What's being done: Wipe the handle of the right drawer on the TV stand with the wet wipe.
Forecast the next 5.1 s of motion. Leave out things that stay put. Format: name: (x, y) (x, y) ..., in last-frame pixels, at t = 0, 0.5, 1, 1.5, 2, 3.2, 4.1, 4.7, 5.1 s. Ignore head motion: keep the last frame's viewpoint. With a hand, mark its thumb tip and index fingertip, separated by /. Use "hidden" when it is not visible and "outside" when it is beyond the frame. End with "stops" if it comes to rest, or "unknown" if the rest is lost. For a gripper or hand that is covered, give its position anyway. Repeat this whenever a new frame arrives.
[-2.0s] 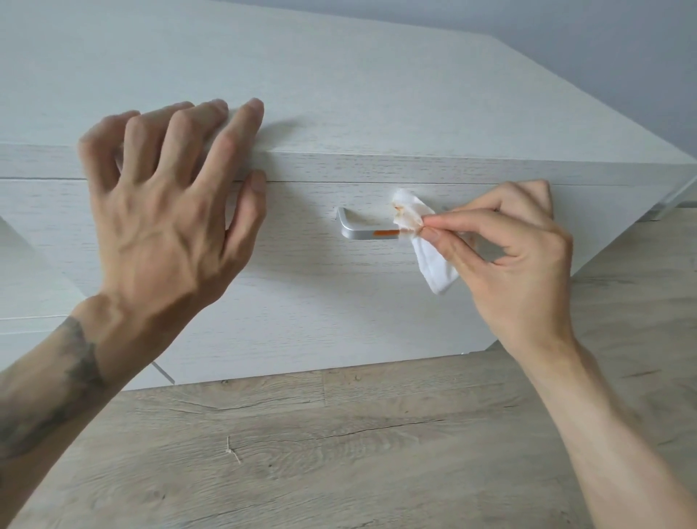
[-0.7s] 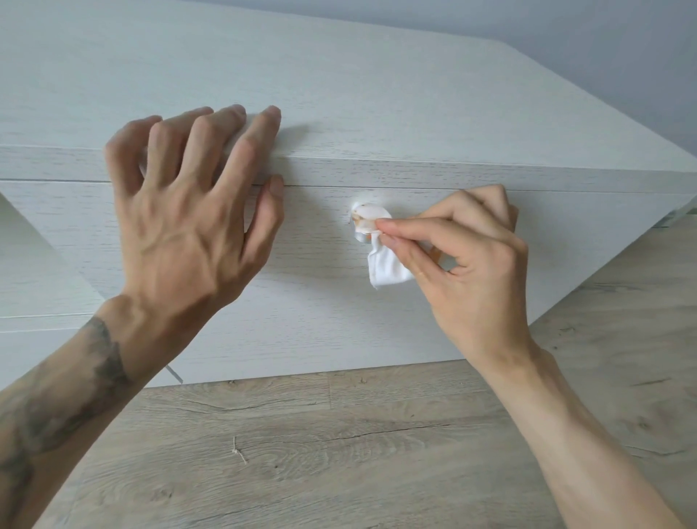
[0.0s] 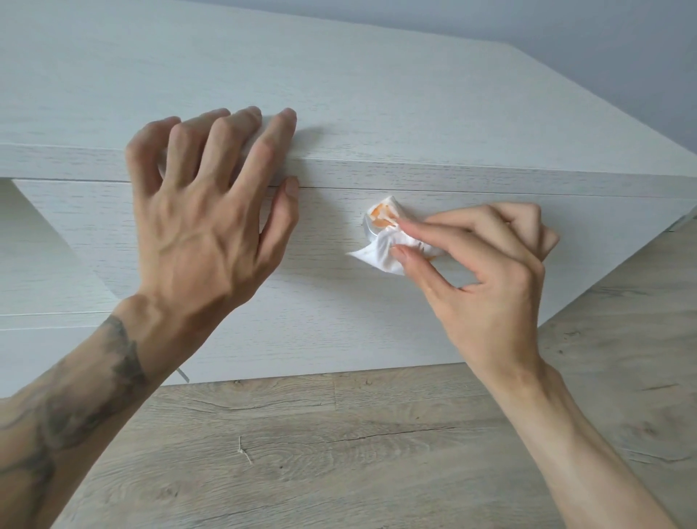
white wet wipe with orange stains: (384, 238) (374, 244) (369, 240) (352, 244) (358, 243) (400, 241) (460, 236) (453, 243) (428, 245)
left hand: (274, 173)/(262, 110) (273, 172)/(262, 113) (275, 173)/(264, 113) (275, 172)/(263, 112) (272, 172)/(261, 114) (274, 173)/(257, 127) stops
right hand: (405, 237)/(408, 223) (397, 228)/(391, 227) (385, 227)/(381, 231) (375, 214)/(376, 230) (382, 215)/(380, 235) (420, 237)/(421, 227) (483, 239)/(482, 218) (457, 257)/(475, 239) (439, 245)/(445, 239)

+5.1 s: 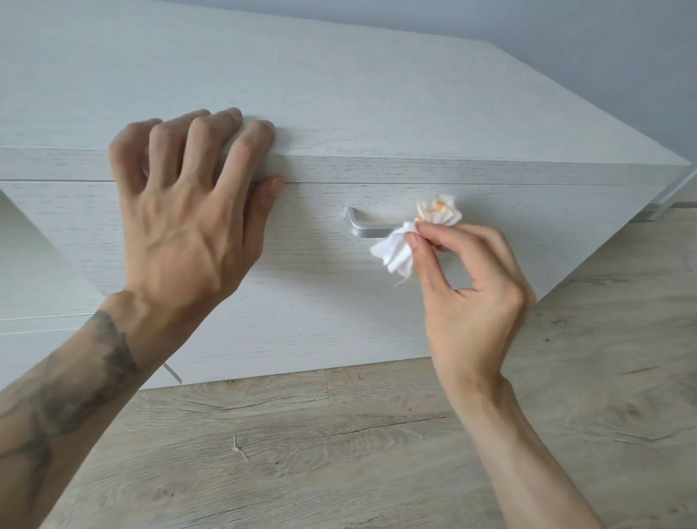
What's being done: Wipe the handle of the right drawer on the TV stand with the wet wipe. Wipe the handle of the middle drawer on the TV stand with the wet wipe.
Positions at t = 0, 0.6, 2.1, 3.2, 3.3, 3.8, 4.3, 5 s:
white wet wipe with orange stains: (409, 236) (358, 229) (253, 232) outside outside outside outside outside
left hand: (254, 168)/(239, 127) (255, 170)/(240, 127) (166, 232)/(176, 152) outside outside outside outside outside
right hand: (420, 235)/(425, 229) (375, 236)/(375, 232) (275, 223)/(276, 212) outside outside outside outside outside

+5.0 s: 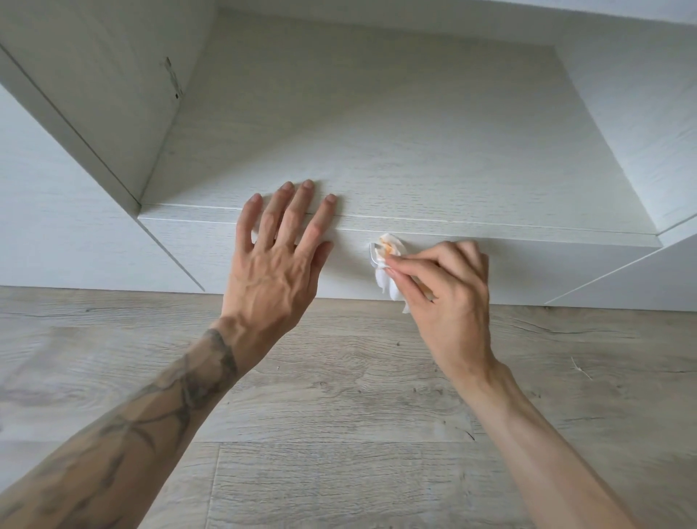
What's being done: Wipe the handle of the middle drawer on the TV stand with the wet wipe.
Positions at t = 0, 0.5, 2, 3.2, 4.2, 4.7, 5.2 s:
white wet wipe with orange stains: (386, 264) (377, 264) (393, 261) (444, 270) (376, 269) (371, 257) (376, 261)
right hand: (397, 265)/(397, 258) (384, 261)/(384, 257) (401, 265)/(400, 262) (449, 277)/(458, 259) (384, 270)/(387, 260) (371, 259)/(368, 250) (377, 262)/(376, 258)

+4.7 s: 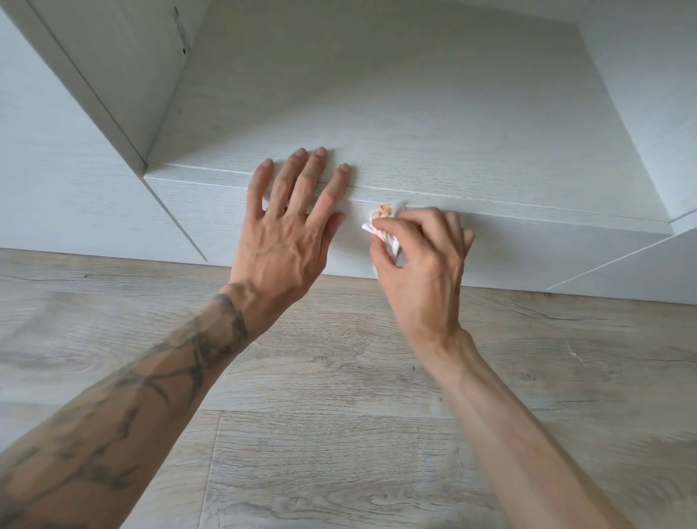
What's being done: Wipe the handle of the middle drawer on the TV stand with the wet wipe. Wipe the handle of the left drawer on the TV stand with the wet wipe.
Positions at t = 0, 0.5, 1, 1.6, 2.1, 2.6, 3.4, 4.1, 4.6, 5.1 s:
white wet wipe with orange stains: (382, 230) (387, 234) (382, 229) (413, 242) (472, 251) (433, 264) outside hidden outside outside
left hand: (332, 207)/(330, 158) (333, 206)/(331, 156) (333, 206)/(331, 157) (332, 207)/(330, 156) (330, 205)/(330, 154) (331, 216)/(332, 157) outside unknown
right hand: (381, 232)/(379, 222) (388, 235)/(388, 231) (385, 224)/(383, 230) (426, 245)/(426, 239) (480, 249)/(485, 234) (448, 262)/(449, 248) outside unknown

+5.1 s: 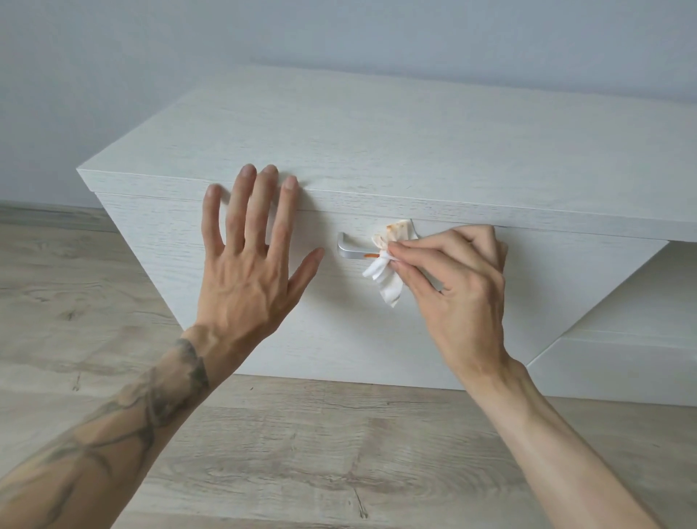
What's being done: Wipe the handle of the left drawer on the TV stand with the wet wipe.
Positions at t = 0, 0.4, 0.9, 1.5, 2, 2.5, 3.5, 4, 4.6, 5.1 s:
white wet wipe with orange stains: (389, 261) (386, 260) (395, 261) (368, 255) (386, 255) (336, 249) (345, 245) (344, 246) (417, 252) (424, 261)
right hand: (401, 254)/(398, 242) (402, 258)/(398, 250) (408, 261)/(407, 251) (383, 257)/(379, 253) (411, 249)/(409, 242) (342, 240)/(347, 245) (334, 241)/(334, 239) (350, 248)/(349, 248) (433, 260)/(434, 253) (438, 269)/(438, 261)

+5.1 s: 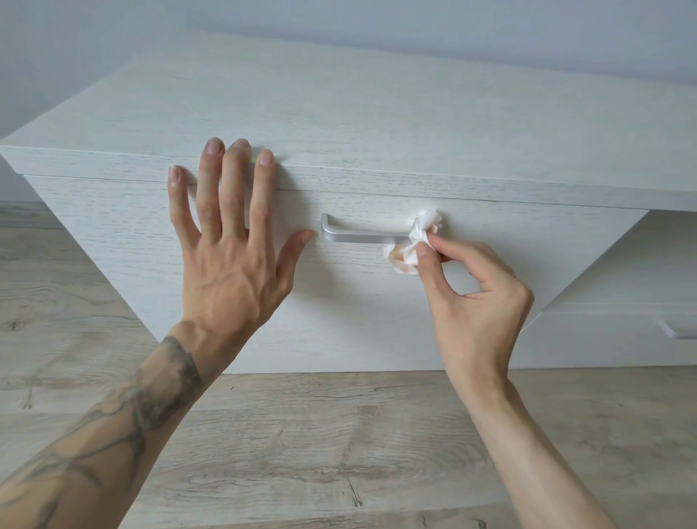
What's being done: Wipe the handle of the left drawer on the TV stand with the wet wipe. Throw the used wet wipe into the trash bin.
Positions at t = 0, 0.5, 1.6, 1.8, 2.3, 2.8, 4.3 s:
white wet wipe with orange stains: (415, 241) (409, 237) (403, 253) (395, 256) (468, 147) hidden hidden
left hand: (297, 219)/(241, 155) (297, 220)/(241, 154) (298, 221)/(243, 155) (292, 220)/(244, 153) (292, 130)/(272, 114) unknown
right hand: (430, 249)/(429, 241) (419, 249)/(421, 241) (425, 243)/(427, 233) (414, 252)/(416, 240) (493, 142)/(492, 123) unknown

